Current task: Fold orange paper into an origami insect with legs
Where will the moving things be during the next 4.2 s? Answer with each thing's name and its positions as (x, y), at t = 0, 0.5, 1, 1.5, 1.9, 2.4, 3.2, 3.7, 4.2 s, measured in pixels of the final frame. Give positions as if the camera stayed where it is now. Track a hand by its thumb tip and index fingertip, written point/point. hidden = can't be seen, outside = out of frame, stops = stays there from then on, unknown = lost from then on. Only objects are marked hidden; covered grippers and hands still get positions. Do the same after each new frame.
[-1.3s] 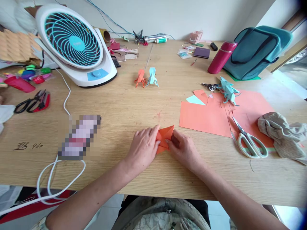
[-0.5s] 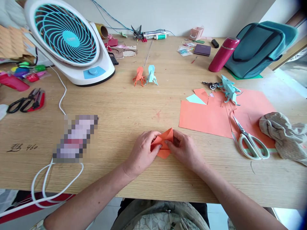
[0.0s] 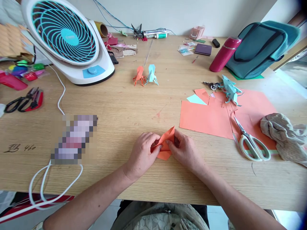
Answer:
partly folded orange origami paper: (165, 142) (168, 146) (164, 151) (165, 155) (167, 158) (165, 158) stops
left hand: (157, 144)/(160, 146) (160, 148)/(165, 149) (164, 135)/(168, 138) (173, 145)/(183, 147) (174, 143)/(182, 150) (175, 141)/(183, 155) (174, 142)/(175, 156) stops
right hand: (170, 142)/(175, 145) (170, 139)/(171, 142) (168, 139)/(168, 143) (169, 140)/(170, 145) (173, 138)/(173, 142) (173, 137)/(174, 140) (175, 136)/(174, 142) (171, 139)/(172, 142) (172, 138)/(173, 143)

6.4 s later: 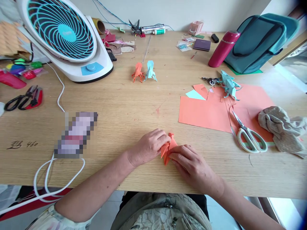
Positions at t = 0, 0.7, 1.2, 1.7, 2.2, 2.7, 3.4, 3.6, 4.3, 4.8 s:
partly folded orange origami paper: (168, 146) (167, 147) (177, 142) (170, 144) (166, 148) (167, 149) (169, 145) stops
left hand: (168, 141)/(169, 146) (168, 143)/(170, 142) (173, 145)/(175, 134) (169, 143)/(176, 138) (167, 143)/(166, 146) (166, 143)/(166, 146) (166, 143)/(166, 147) (166, 144)/(166, 147) (165, 141)/(163, 144) (164, 143)/(166, 144)
right hand: (175, 160)/(166, 159) (168, 152)/(165, 145) (185, 135)/(182, 137) (176, 143)/(173, 143) (172, 151)/(165, 151) (172, 153)/(169, 153) (176, 164)/(164, 163) (177, 163)/(164, 162) (171, 145)/(167, 146) (173, 144)/(170, 144)

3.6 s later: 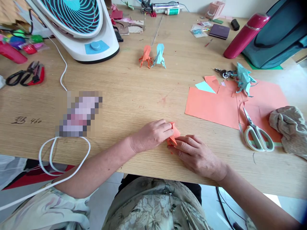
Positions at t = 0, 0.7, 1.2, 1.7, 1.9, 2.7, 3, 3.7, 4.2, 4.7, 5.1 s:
left hand: (170, 134)/(169, 136) (169, 130)/(167, 133) (169, 132)/(170, 133) (167, 129)/(169, 132) (167, 132)/(169, 134) (164, 140)/(173, 138) (168, 138)/(172, 138) (163, 153)/(174, 141) (162, 161)/(172, 143) (162, 157)/(169, 136) (165, 161)/(169, 136)
right hand: (179, 153)/(166, 150) (175, 135)/(171, 135) (177, 134)/(174, 134) (183, 138)/(169, 133) (182, 137)/(169, 133) (185, 138)/(170, 133) (185, 139)/(172, 134) (183, 156)/(171, 145) (185, 158)/(172, 148) (183, 160)/(171, 147) (179, 157)/(171, 146)

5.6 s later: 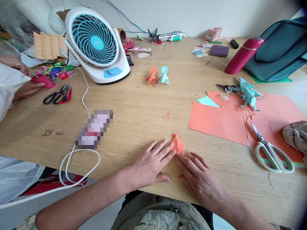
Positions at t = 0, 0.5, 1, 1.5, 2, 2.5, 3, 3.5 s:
partly folded orange origami paper: (177, 144) (177, 145) (182, 146) (187, 141) (175, 143) (179, 142) (176, 135) (176, 130)
left hand: (171, 182)/(175, 152) (170, 177)/(176, 153) (182, 145)/(176, 147) (192, 137)/(179, 137) (185, 133)/(175, 140) (183, 130)/(175, 136) (178, 123)/(169, 131) (187, 133)/(172, 142)
right hand: (182, 172)/(173, 160) (182, 179)/(174, 161) (183, 182)/(175, 164) (190, 140)/(185, 150) (177, 141)/(179, 155) (175, 143)/(173, 157) (172, 145)/(168, 155) (174, 144)/(171, 157)

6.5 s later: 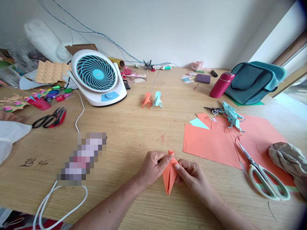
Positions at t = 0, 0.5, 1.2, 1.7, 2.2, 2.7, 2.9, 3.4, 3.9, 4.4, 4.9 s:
partly folded orange origami paper: (170, 171) (172, 168) (175, 166) (179, 159) (180, 155) (176, 152) (176, 152) (174, 155) (173, 158) (172, 159) (172, 161)
left hand: (173, 155)/(160, 167) (173, 155)/(161, 167) (173, 156)/(171, 176) (180, 166)/(175, 182) (179, 171)/(176, 178) (179, 166)/(172, 176) (179, 166)/(172, 176) (166, 157)/(174, 148) (166, 155)/(172, 153) (167, 155)/(168, 154) (171, 157)/(169, 157)
right hand: (174, 164)/(178, 180) (176, 160)/(180, 176) (180, 158)/(180, 174) (185, 155)/(184, 170) (186, 152)/(184, 156) (185, 157)/(180, 150) (184, 158)/(179, 151) (182, 159)/(177, 154) (179, 164)/(175, 157) stops

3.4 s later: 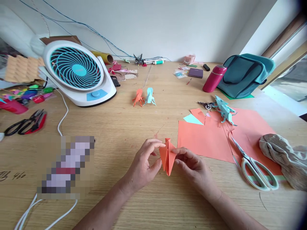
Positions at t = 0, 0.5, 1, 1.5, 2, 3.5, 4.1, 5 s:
partly folded orange origami paper: (168, 155) (166, 159) (165, 160) (166, 162) (172, 160) (167, 174) (166, 173) (167, 171)
left hand: (159, 158)/(167, 148) (160, 155)/(165, 154) (160, 156)/(162, 155) (164, 158)/(162, 158) (162, 155)/(162, 145) (171, 161)/(166, 166) (171, 162)/(165, 165) (170, 161)/(166, 167)
right hand: (175, 159)/(171, 154) (173, 164)/(168, 157) (173, 165)/(170, 154) (173, 163)/(169, 157) (180, 158)/(177, 156) (172, 167)/(170, 167) (172, 167)/(172, 169) (171, 163)/(172, 165)

